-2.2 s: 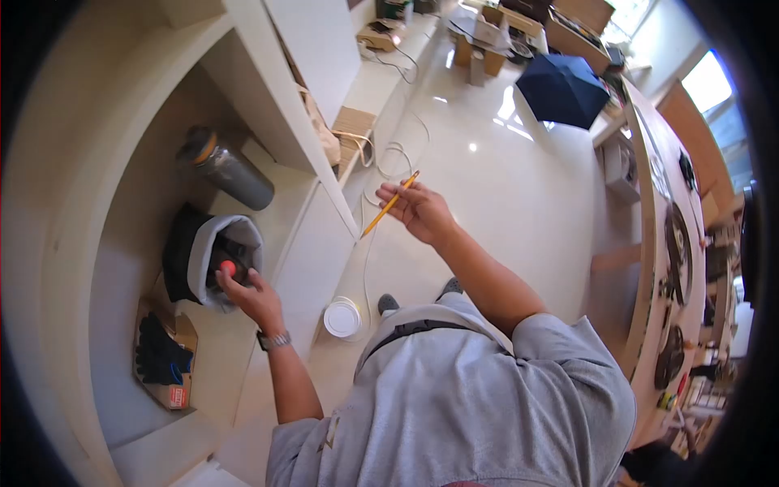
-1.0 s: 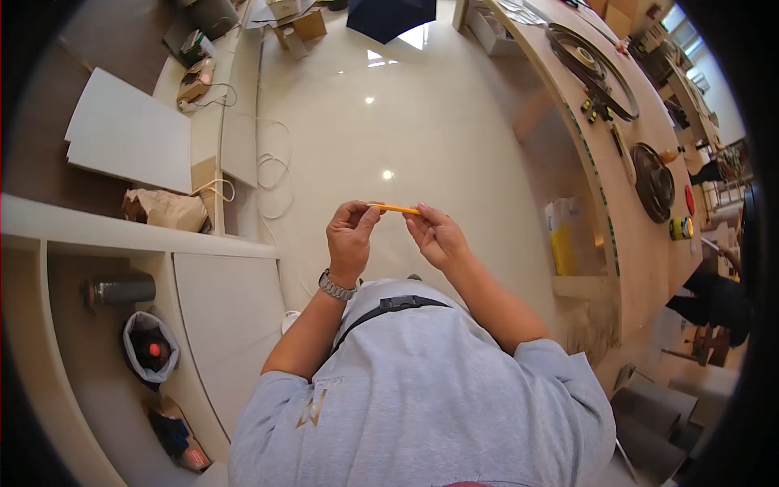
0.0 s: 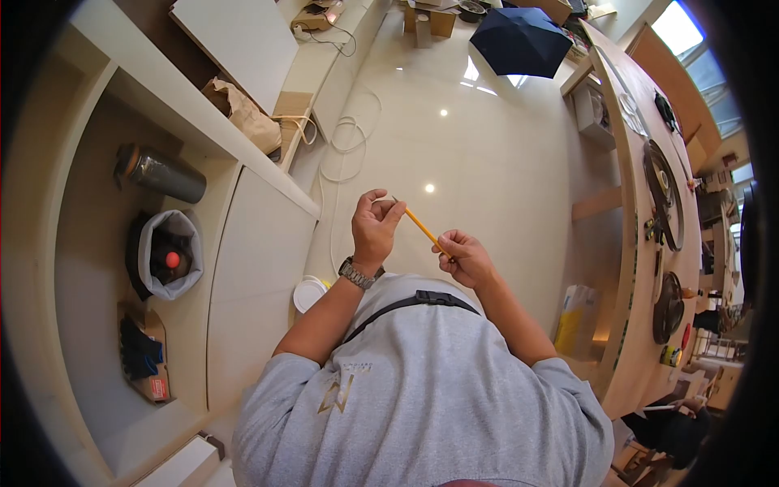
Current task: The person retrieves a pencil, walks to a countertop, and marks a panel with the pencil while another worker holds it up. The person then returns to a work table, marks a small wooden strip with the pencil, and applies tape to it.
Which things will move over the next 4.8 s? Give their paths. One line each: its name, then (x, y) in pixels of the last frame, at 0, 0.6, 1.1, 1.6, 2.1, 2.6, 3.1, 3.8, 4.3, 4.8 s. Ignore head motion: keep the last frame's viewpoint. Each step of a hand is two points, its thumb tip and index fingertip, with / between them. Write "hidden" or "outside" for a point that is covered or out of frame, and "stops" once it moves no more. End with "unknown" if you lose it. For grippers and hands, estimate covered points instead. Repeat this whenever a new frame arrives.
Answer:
yellow pencil: (422, 228) (416, 239) (421, 246) (445, 254) (456, 262) (452, 249) (446, 231) (461, 259) (448, 251) (419, 241)
dark-handled chisel: hidden hidden hidden hidden hidden hidden (297, 257) (436, 235) (244, 265) (175, 256)
left hand: (401, 205)/(388, 195) (404, 227)/(404, 228) (205, 237)/(209, 238) (170, 251)/(169, 250) (192, 194)/(187, 201) unknown
right hand: (444, 235)/(444, 240) (411, 240)/(407, 239) (417, 244)/(419, 250) (441, 252)/(443, 257) (453, 264)/(456, 267) unknown

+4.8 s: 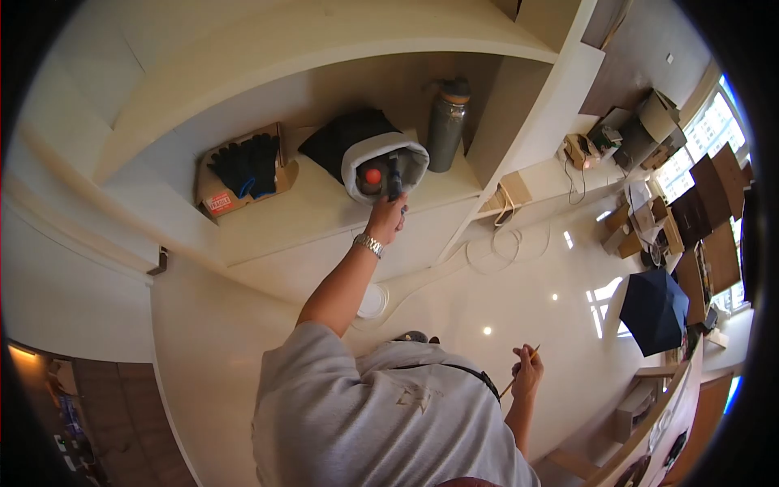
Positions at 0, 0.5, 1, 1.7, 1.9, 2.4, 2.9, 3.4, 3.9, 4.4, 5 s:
yellow pencil: (520, 371) (517, 375) (513, 386) (495, 387) (475, 360) (461, 366) (457, 352) (454, 358) (433, 360) hidden hidden
left hand: (406, 193)/(403, 201) (395, 182)/(400, 187) (404, 184)/(402, 180) (246, 173)/(244, 175) (245, 165)/(235, 161) (227, 177)/(224, 173) (248, 167)/(242, 160) (231, 149)/(224, 146) (253, 180)/(246, 169) (246, 354)/(244, 350) (173, 339)/(173, 340)
right hand: (526, 349)/(523, 347) (519, 356)/(517, 355) (516, 366)/(514, 365) (491, 379)/(489, 379) (470, 354)/(469, 355) (455, 361)/(454, 362) (450, 348)/(450, 350) (446, 355)/(446, 357) (425, 357)/(426, 360) (380, 390)/(382, 397) (251, 333)/(254, 331)

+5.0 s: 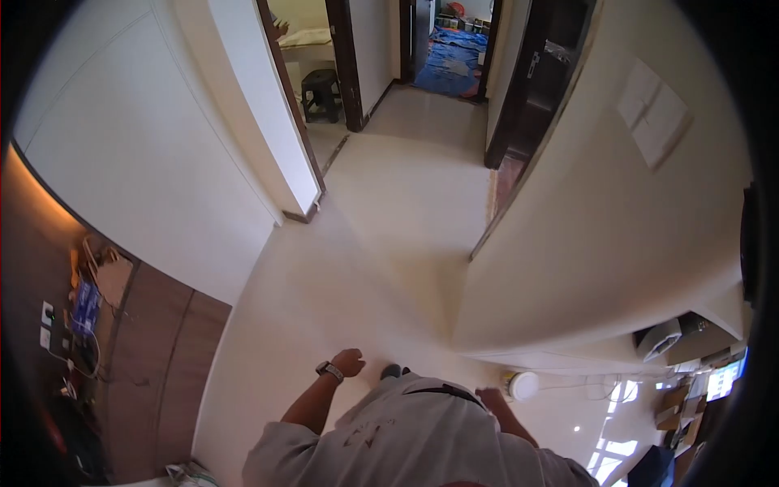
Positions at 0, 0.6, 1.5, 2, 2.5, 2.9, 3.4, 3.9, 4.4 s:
yellow pencil: hidden (460, 245) hidden hidden (366, 74) (335, 62) (327, 58) (324, 50) (322, 51)
left hand: (369, 362)/(363, 360) (333, 237)/(329, 240) (321, 123)/(319, 127) (323, 117)/(321, 122) (301, 105)/(302, 107) (298, 80)/(299, 83) (302, 72)/(303, 75) (292, 72)/(293, 75) (288, 75)/(289, 77)
right hand: (477, 398)/(477, 395) (454, 243)/(452, 241) (433, 144)/(434, 147) (403, 90)/(403, 92) (364, 74)/(364, 77) (334, 62)/(335, 64) (324, 58)/(325, 60) (319, 46)/(327, 46) (317, 47)/(327, 46)

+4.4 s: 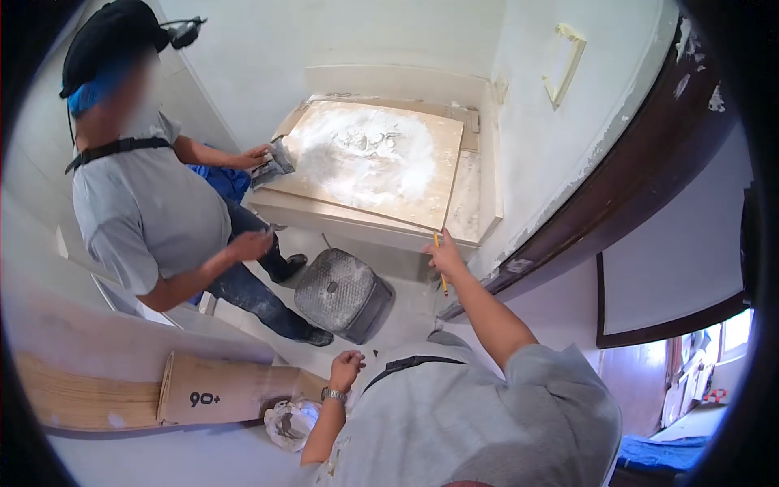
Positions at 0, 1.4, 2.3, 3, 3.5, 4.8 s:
yellow pencil: (441, 264) (440, 248) (458, 166) (462, 142) stops
plywood panel with white putty: (365, 161) (371, 149) (353, 114) (355, 98) stops
left hand: (359, 354)/(361, 354) (418, 221)/(423, 216) (397, 237)/(404, 234) (389, 211)/(396, 213) (372, 186)/(375, 175) (361, 176)/(368, 167)
right hand: (426, 250)/(445, 229) (433, 236)/(430, 231) (452, 138)/(453, 143) (460, 114)/(462, 123) stops

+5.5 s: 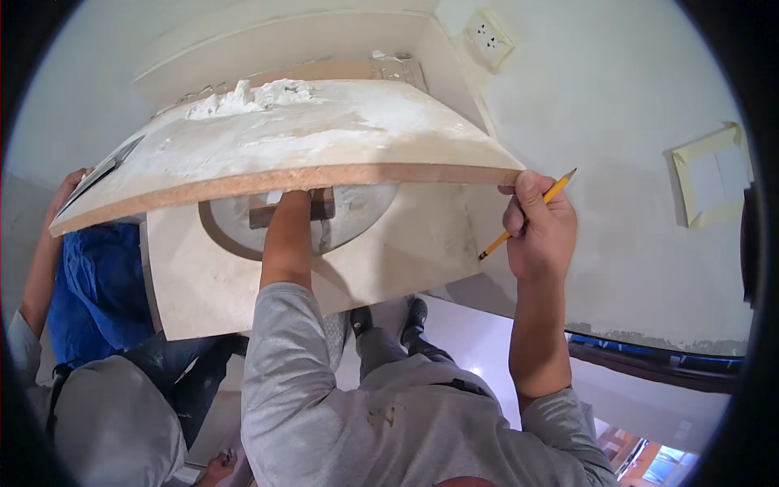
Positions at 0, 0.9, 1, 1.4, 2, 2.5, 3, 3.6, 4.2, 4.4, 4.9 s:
yellow pencil: (527, 214) (533, 217) (533, 217) (501, 249) (586, 359) (618, 377) (636, 390) (614, 450) (598, 483) (597, 486) (609, 483)
plywood panel with white putty: (292, 140) (340, 131) (340, 127) (448, 62) (613, 306) hidden hidden hidden hidden hidden hidden
dark brown block with white paper: (292, 207) (276, 210) (276, 210) hidden hidden hidden hidden hidden hidden hidden hidden
thin flat blade strip: hidden hidden hidden hidden hidden (621, 368) (640, 381) (617, 446) (600, 479) (599, 483) (613, 478)
left hand: (325, 159)/(317, 146) (338, 162)/(333, 149) (344, 177)/(342, 163) (361, 358)/(359, 352) (555, 387)/(553, 380) (622, 366)/(619, 366) (645, 375)/(640, 379) (619, 446)/(618, 445) (601, 479)/(599, 480) (601, 482)/(600, 482) (614, 476)/(614, 476)
right hand: (527, 172)/(515, 176) (523, 175)/(512, 177) (520, 174)/(509, 177) (480, 213)/(469, 215) (582, 375)/(573, 361) (621, 377)/(614, 374) (641, 383)/(639, 382) (618, 446)/(616, 444) (601, 480)/(599, 479) (601, 482)/(599, 481) (611, 481)/(608, 481)

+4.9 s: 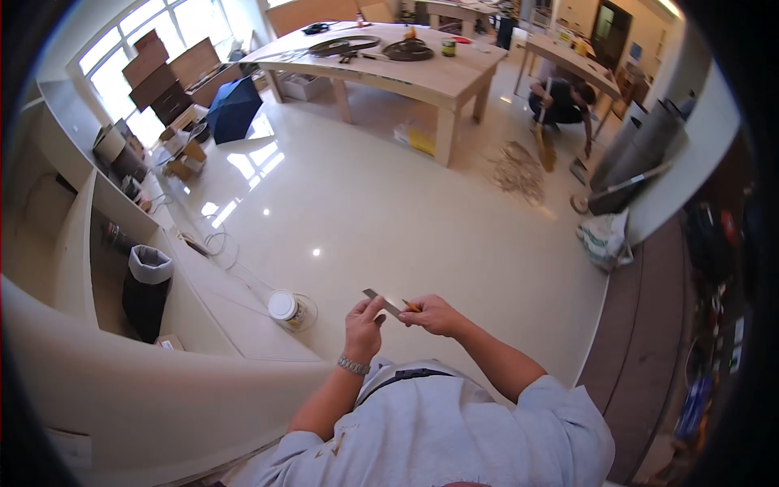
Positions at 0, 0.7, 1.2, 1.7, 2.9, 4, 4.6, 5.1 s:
yellow pencil: (411, 307) (310, 174) (291, 120) (286, 98) (304, 51) hidden hidden hidden
thin flat blade strip: (385, 304) (295, 180) (281, 128) (275, 101) (282, 59) (296, 45) (301, 44) (302, 44)
left hand: (378, 300)/(379, 302) (281, 177)/(283, 178) (270, 132)/(270, 133) (268, 104)/(274, 104) (283, 59)/(283, 61) (293, 45)/(293, 48) (298, 45)/(297, 47) unknown
right hand: (400, 318)/(406, 325) (303, 180)/(308, 185) (290, 122)/(294, 126) (283, 100)/(285, 103) (300, 48)/(300, 51) (296, 45)/(295, 48) (300, 44)/(301, 47) (301, 43)/(303, 46)

